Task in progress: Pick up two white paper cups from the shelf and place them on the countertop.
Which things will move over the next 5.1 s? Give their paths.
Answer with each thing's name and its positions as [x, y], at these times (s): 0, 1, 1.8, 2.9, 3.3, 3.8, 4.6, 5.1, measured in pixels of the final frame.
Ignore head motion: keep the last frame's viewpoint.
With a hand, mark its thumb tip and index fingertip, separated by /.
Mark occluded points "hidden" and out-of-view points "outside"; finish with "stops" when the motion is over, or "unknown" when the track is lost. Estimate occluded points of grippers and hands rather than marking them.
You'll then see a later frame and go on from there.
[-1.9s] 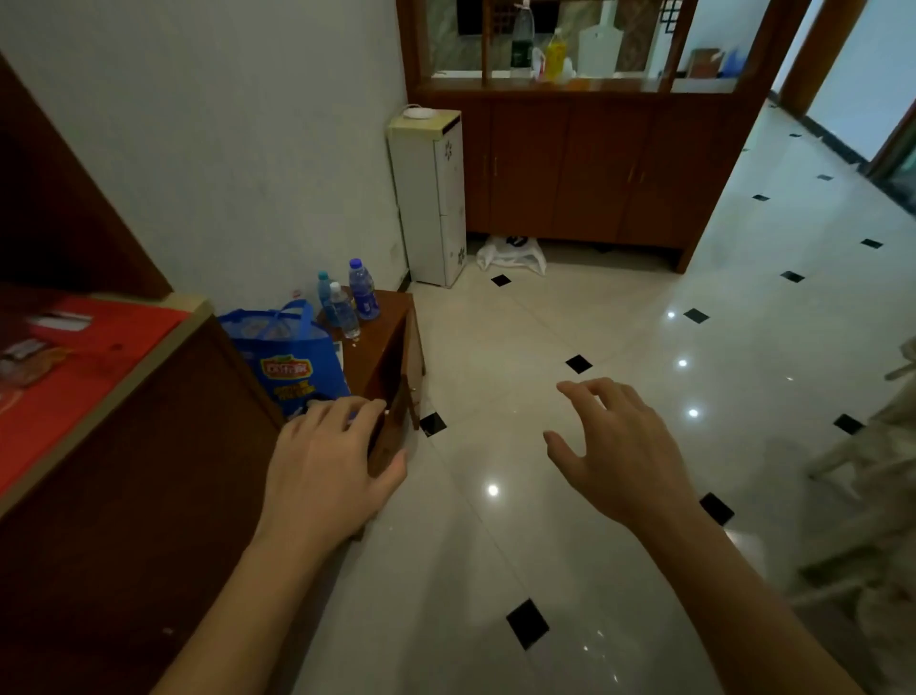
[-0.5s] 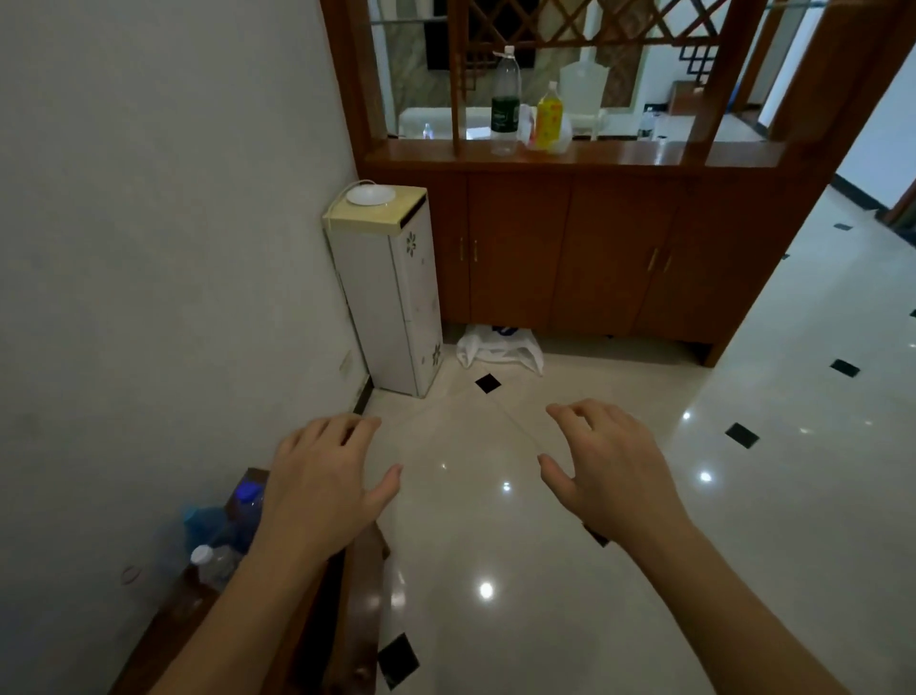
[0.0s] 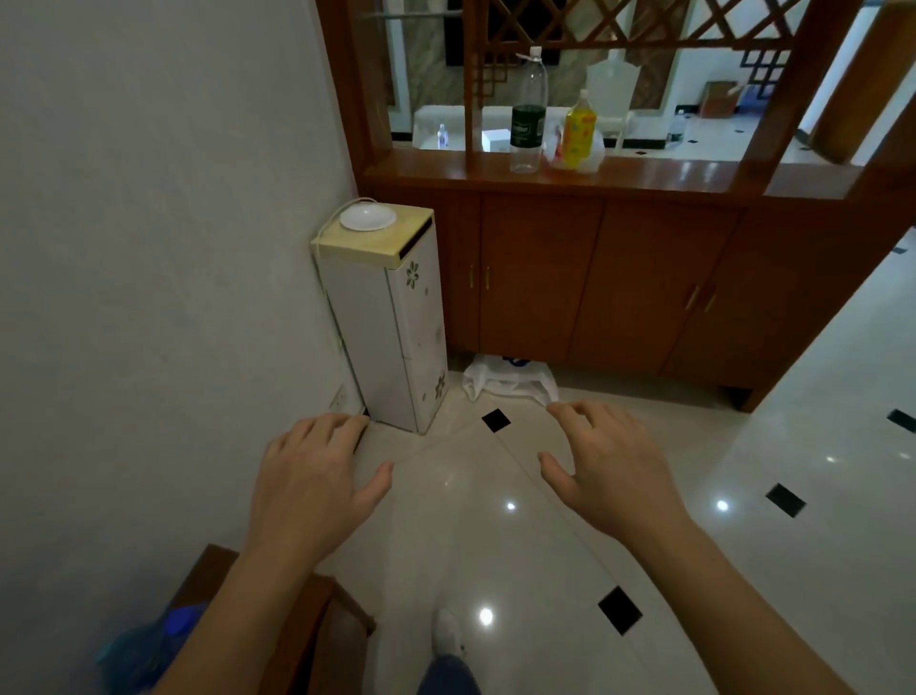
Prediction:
white paper cup: hidden [394, 3] [394, 3] [394, 3] [393, 2] outside [336, 34] [326, 98]
white paper cup: hidden [438, 2] [438, 2] [438, 2] [438, 1] outside [403, 28] [370, 73]
left hand: [388, 469]/[360, 434] [409, 214]/[394, 209] [412, 139]/[398, 136] outside outside outside [355, 24]/[329, 19] [347, 86]/[321, 80]
right hand: [541, 459]/[554, 417] [477, 215]/[485, 201] [464, 135]/[467, 124] outside outside outside [397, 22]/[401, 11] [373, 68]/[362, 61]

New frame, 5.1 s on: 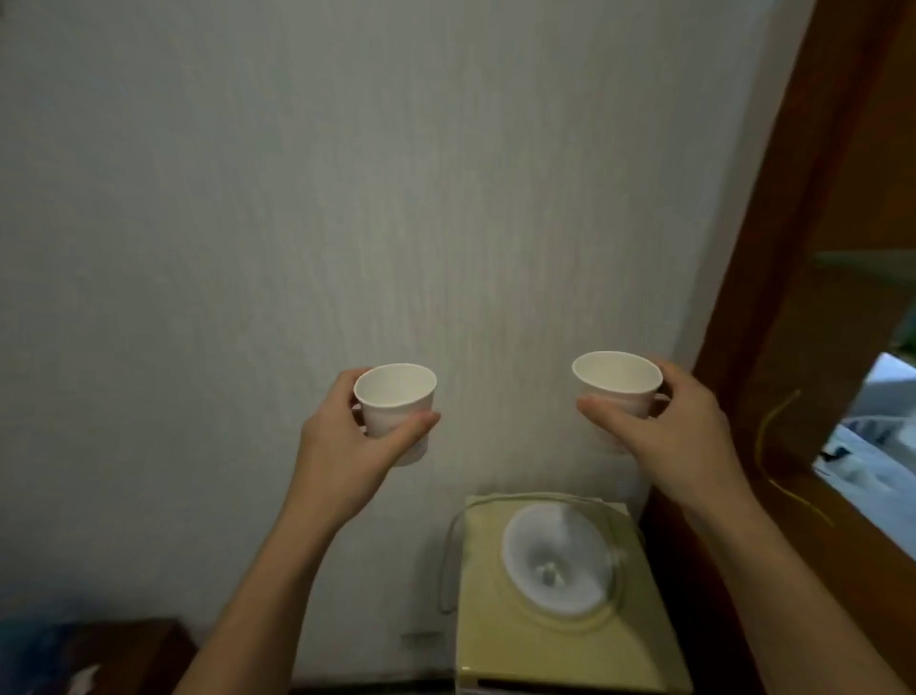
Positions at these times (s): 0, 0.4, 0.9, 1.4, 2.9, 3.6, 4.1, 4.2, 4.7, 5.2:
white paper cup: [396, 410] outside hidden hidden hidden hidden hidden hidden hidden hidden
white paper cup: [614, 398] [279, 493] outside hidden hidden hidden hidden hidden hidden outside
left hand: [432, 420]/[394, 382] outside unknown
right hand: [583, 406]/[615, 366] [233, 521]/[290, 449] outside unknown

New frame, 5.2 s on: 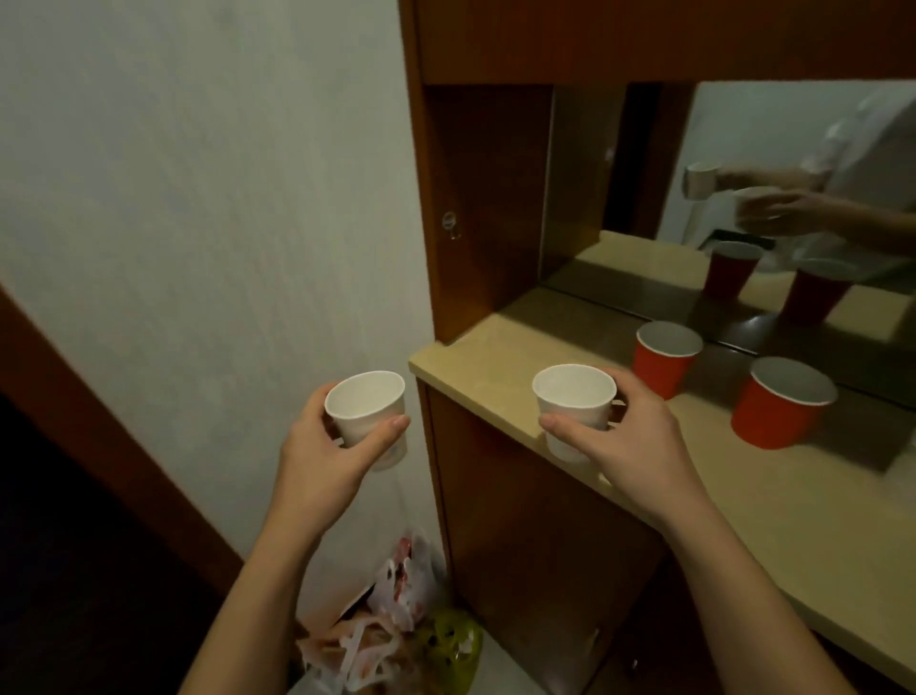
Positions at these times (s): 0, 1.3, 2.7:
white paper cup: [369, 417] [510, 296] [505, 296]
white paper cup: [574, 411] [573, 314] [568, 316]
left hand: [401, 422]/[366, 384] [524, 320]/[507, 292] [496, 387]/[486, 357]
right hand: [545, 420]/[580, 369] [551, 332]/[575, 318] [579, 412]/[608, 381]

